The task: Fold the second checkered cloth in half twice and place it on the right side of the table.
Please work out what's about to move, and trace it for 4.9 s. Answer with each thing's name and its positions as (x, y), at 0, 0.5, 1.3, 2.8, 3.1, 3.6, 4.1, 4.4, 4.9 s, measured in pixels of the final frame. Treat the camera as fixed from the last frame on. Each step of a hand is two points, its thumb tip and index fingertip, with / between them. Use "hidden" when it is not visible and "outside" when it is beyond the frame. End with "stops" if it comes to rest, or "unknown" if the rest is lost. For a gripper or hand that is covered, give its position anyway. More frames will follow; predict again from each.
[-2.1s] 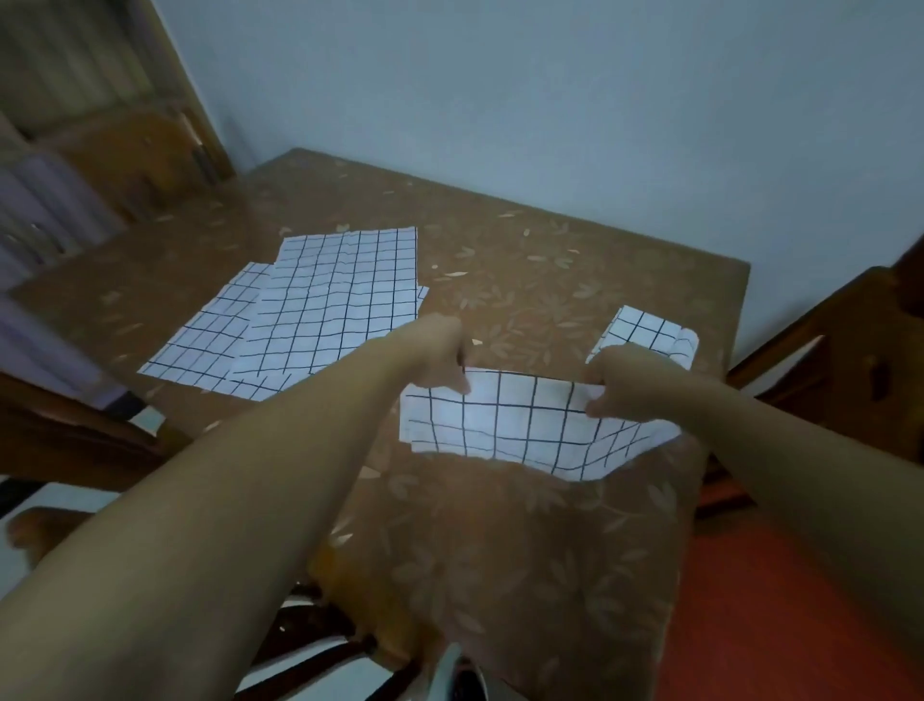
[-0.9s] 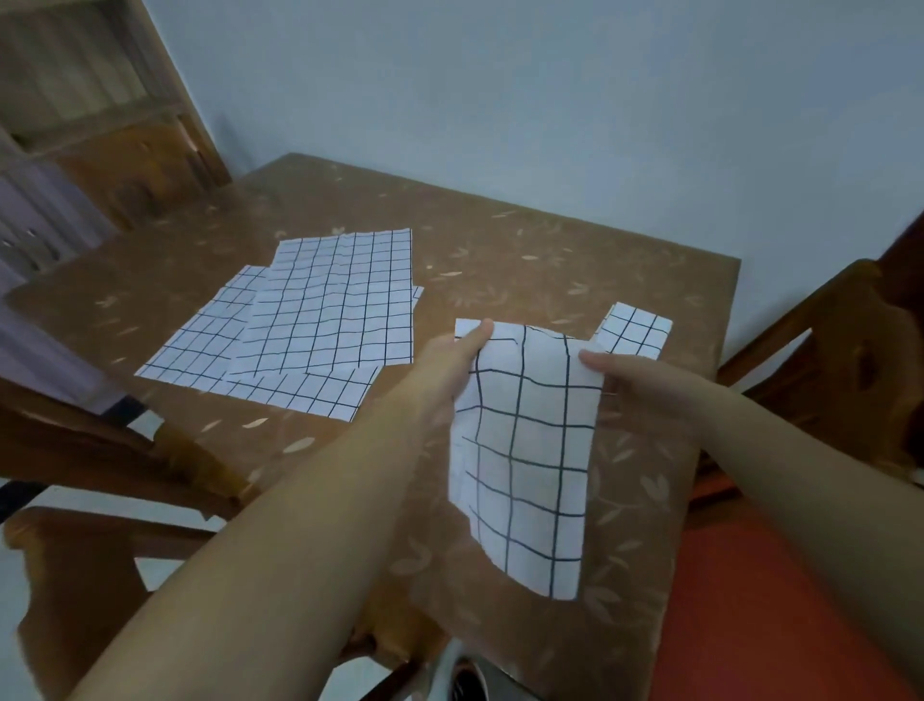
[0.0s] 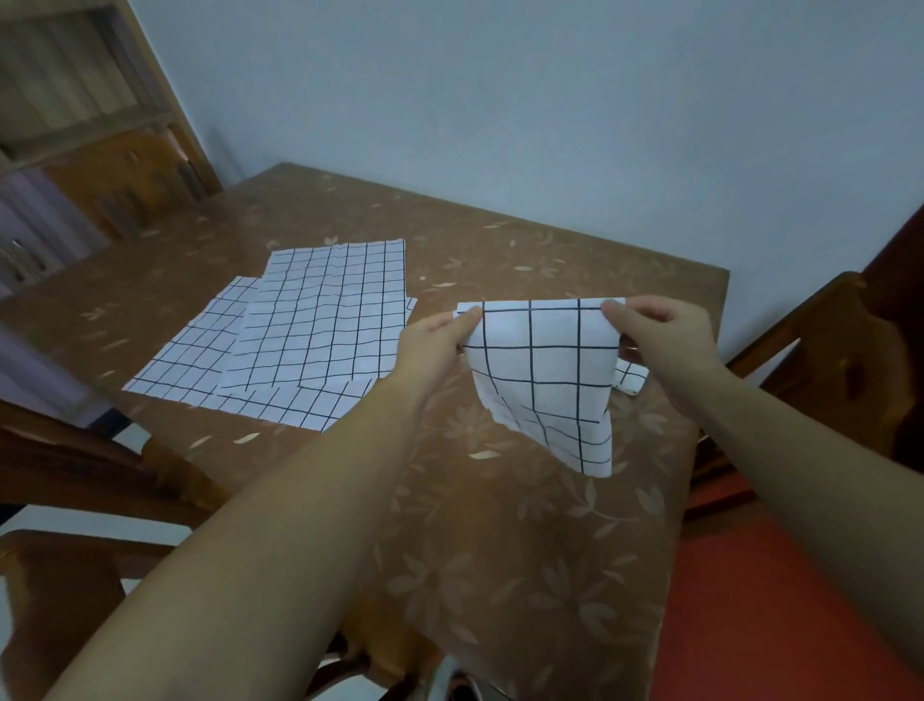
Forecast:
white checkered cloth: (544, 376) (575, 403) (545, 395) (550, 417) (576, 414) (554, 394) (546, 384) (554, 392) (561, 378)
left hand: (482, 312)/(484, 322) (569, 346)/(557, 307) (514, 310)/(525, 311) (458, 393)/(474, 372) (582, 384)/(583, 370) (562, 345)/(571, 341) (539, 344)/(537, 332) (535, 336)/(534, 348) (535, 366)/(530, 377)
right hand: (603, 310)/(601, 319) (564, 338)/(619, 358) (572, 422)/(571, 414) (610, 391)/(611, 389) (580, 375)/(585, 373) (597, 362)/(613, 376) (610, 356)/(617, 357) (607, 353)/(617, 328) (599, 308)/(598, 319)

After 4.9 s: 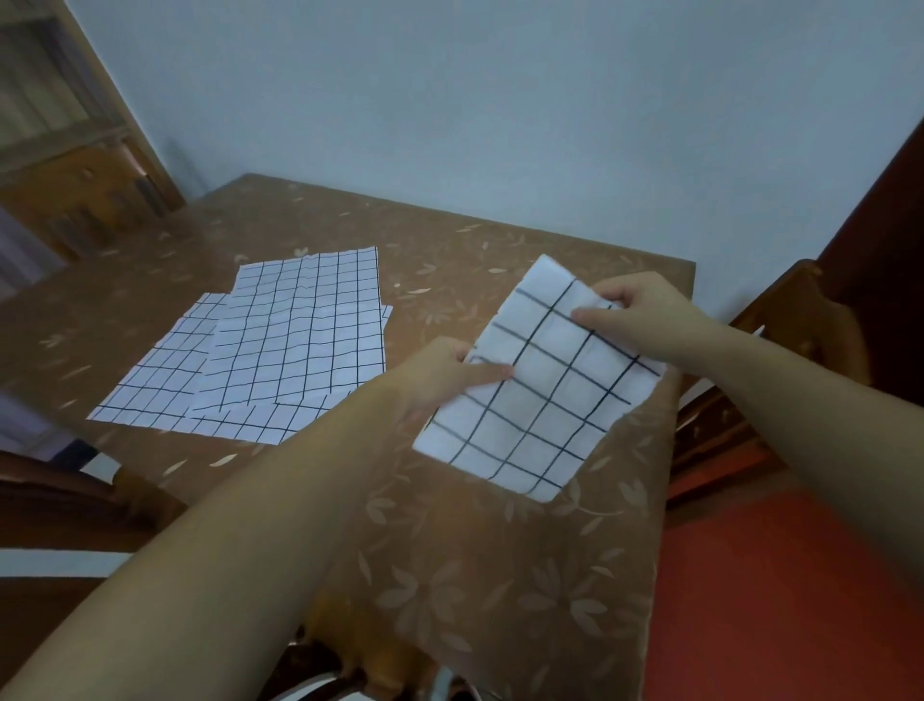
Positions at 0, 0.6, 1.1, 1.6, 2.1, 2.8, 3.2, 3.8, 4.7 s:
white checkered cloth: (537, 380) (525, 352) (519, 383) (525, 380) (516, 377) (552, 401) (542, 431) (517, 405) (550, 437)
left hand: (511, 370)/(507, 381) (473, 349)/(479, 362) (471, 357)/(468, 367) (467, 351)/(469, 363) (465, 350)/(466, 358) (495, 374)/(496, 356) (488, 378)/(499, 349) (496, 334)/(504, 341) (520, 344)/(484, 376)
right hand: (570, 310)/(570, 320) (634, 316)/(595, 356) (563, 390)/(566, 389) (581, 361)/(605, 311) (582, 366)/(578, 363) (545, 368)/(537, 367) (549, 342)/(538, 336) (554, 340)/(545, 349) (543, 379)/(550, 395)

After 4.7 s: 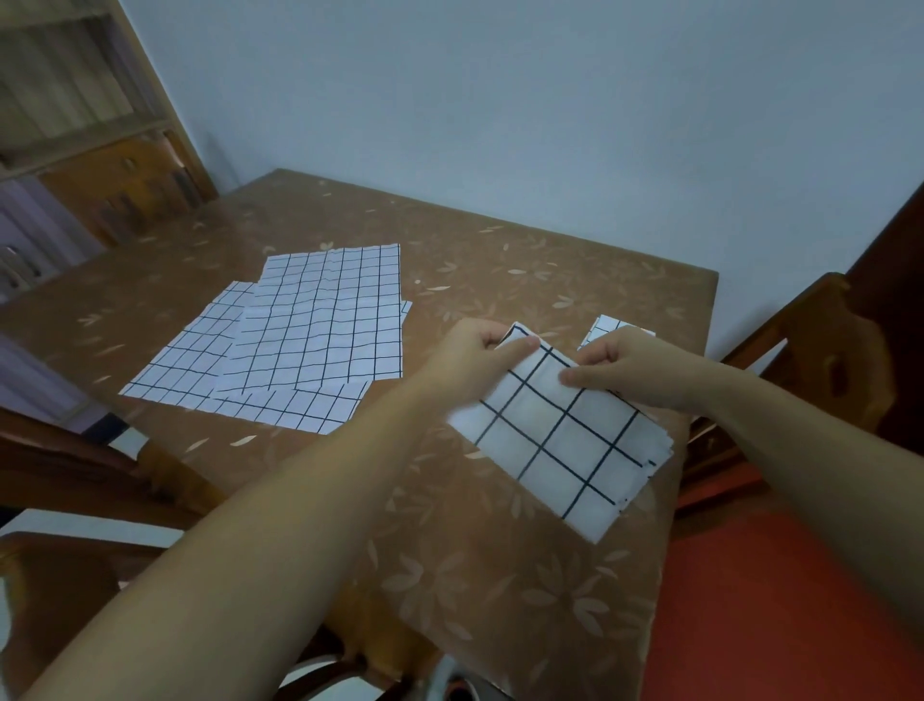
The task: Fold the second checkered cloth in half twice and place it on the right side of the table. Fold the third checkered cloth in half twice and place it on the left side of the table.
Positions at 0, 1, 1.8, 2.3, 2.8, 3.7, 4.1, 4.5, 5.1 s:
white checkered cloth: (560, 432) (470, 468) (372, 499) stops
white checkered cloth: (321, 318) (321, 318) (321, 318) (321, 318) (321, 318) (317, 319) (308, 322) (274, 325) (263, 323)
left hand: (536, 339)/(498, 367) (417, 504)/(417, 489) (321, 488)/(325, 455) (215, 462)/(220, 450) (118, 399)/(133, 350) (173, 377)/(203, 350) (170, 384)/(197, 341) (168, 347)/(194, 330) (169, 326)/(178, 323)
right hand: (557, 374)/(563, 391) (519, 441)/(515, 444) (414, 515)/(411, 518) (331, 465)/(333, 472) (187, 404)/(233, 383) (206, 383)/(243, 370) (204, 382)/(235, 359) (161, 346)/(177, 324) (185, 330)/(175, 334)

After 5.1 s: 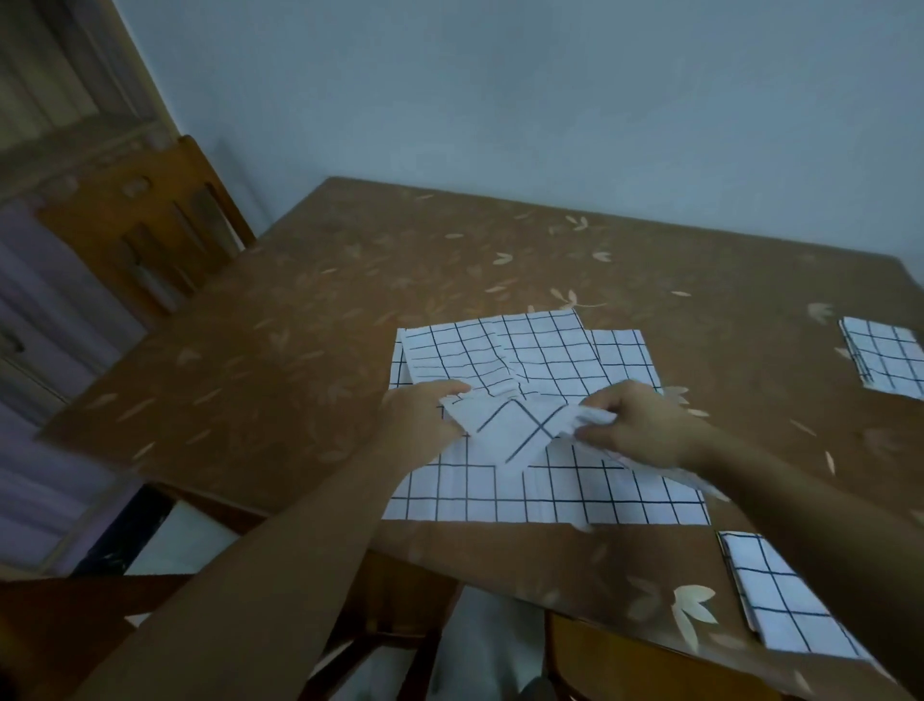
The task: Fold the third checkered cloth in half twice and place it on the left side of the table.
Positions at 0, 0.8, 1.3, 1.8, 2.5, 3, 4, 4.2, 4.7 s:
white checkered cloth: (527, 387) (483, 375) (418, 434) (454, 450) (538, 412) (546, 452) (552, 457) (560, 452) (555, 436)
left hand: (480, 423)/(457, 412) (428, 347)/(433, 348) (374, 366)/(389, 366) (366, 358)/(377, 372) (437, 367)/(438, 333) (435, 433)/(438, 418) (470, 415)/(467, 370) (496, 425)/(500, 382) (537, 505)/(531, 474)
right hand: (576, 434)/(605, 448) (627, 369)/(656, 356) (509, 405)/(501, 421) (556, 409)/(557, 386) (659, 347)/(661, 302) (652, 453)/(637, 447) (565, 439)/(571, 405) (553, 443)/(560, 410) (550, 538)/(554, 504)

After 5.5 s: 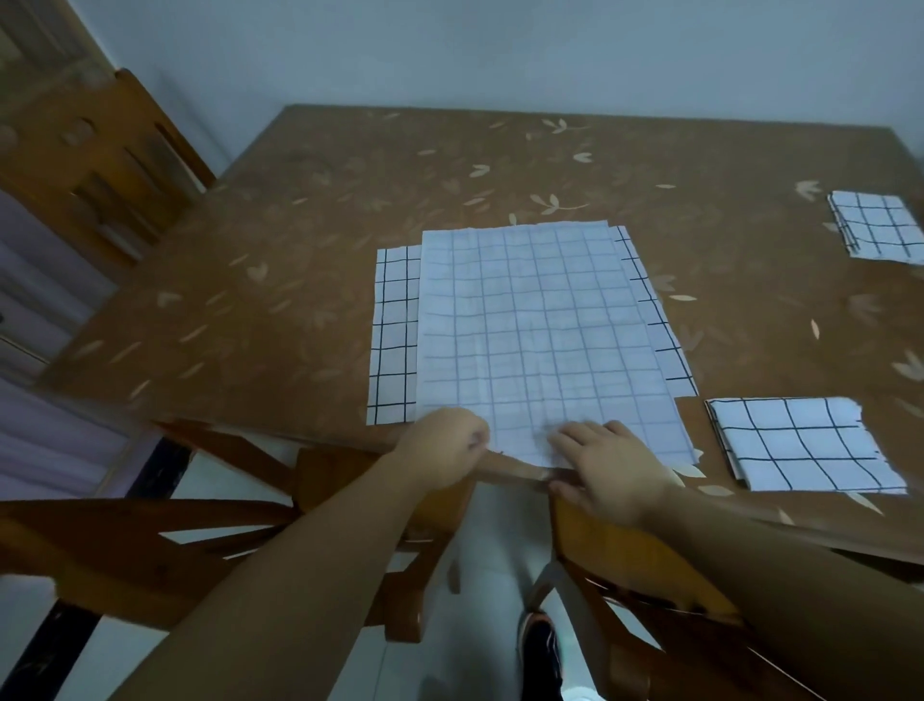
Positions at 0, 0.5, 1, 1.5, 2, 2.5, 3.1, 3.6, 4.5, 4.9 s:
white checkered cloth: (534, 340) (509, 348) (528, 388) (557, 374) (543, 350) (536, 349) (537, 342) (543, 335) (532, 333) (532, 333)
left hand: (480, 440)/(484, 445) (411, 421)/(420, 421) (397, 386)/(394, 402) (444, 335)/(434, 340) (432, 315)/(425, 316) (435, 307)/(436, 301) (439, 294)/(431, 292) (516, 321)/(515, 299) (566, 389)/(560, 365) (557, 389)/(549, 398)
right hand: (551, 477)/(543, 435) (633, 433)/(651, 446) (694, 440)/(705, 456) (678, 371)/(668, 366) (646, 339)/(658, 340) (637, 327)/(640, 331) (642, 314)/(643, 318) (641, 299)/(656, 288) (586, 339)/(600, 309) (608, 358)/(611, 330)

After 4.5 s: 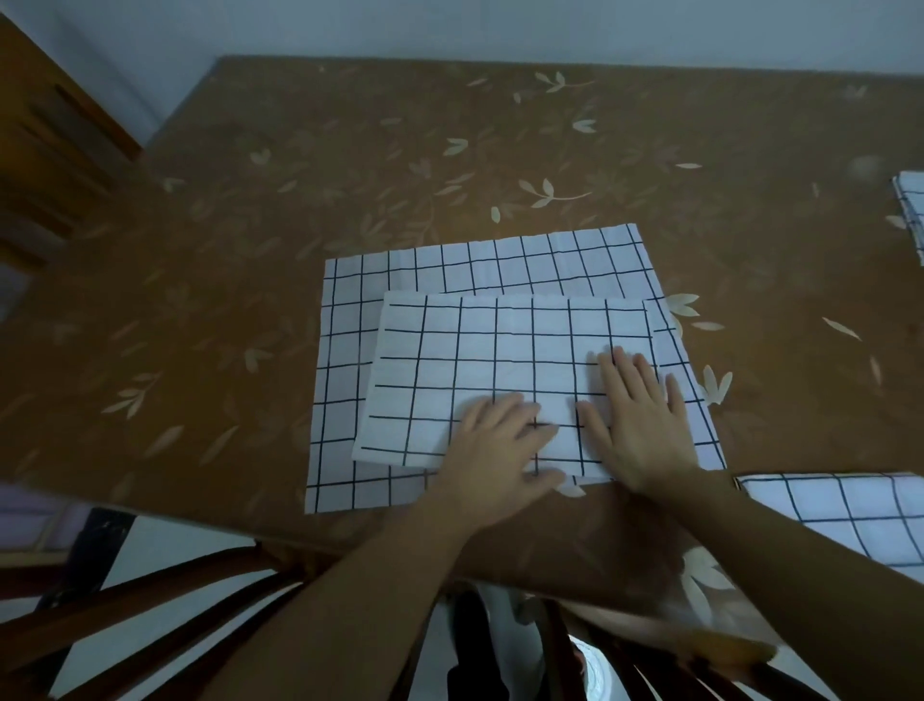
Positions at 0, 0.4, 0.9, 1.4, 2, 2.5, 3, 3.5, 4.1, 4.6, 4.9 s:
white checkered cloth: (517, 380) (517, 380) (505, 378) (577, 427) (590, 442) (575, 412) (569, 408) (563, 418) (543, 411) (539, 404) (538, 403)
left hand: (558, 466)/(551, 425) (546, 469)/(537, 472) (490, 471)/(500, 470) (473, 438)/(488, 430) (501, 509)/(524, 497) (489, 451)/(490, 455) (474, 406)/(456, 437) (466, 393)/(458, 408) (443, 377)/(442, 396) (443, 364)/(440, 384) (450, 363)/(432, 377)
right hand: (585, 401)/(604, 350) (614, 440)/(617, 383) (604, 483)/(611, 487) (512, 550)/(531, 532) (597, 486)/(587, 444) (686, 482)/(630, 426) (645, 449)/(664, 476) (637, 413)/(668, 447) (636, 374)/(642, 408) (630, 362)/(630, 380) (626, 360)/(640, 378)

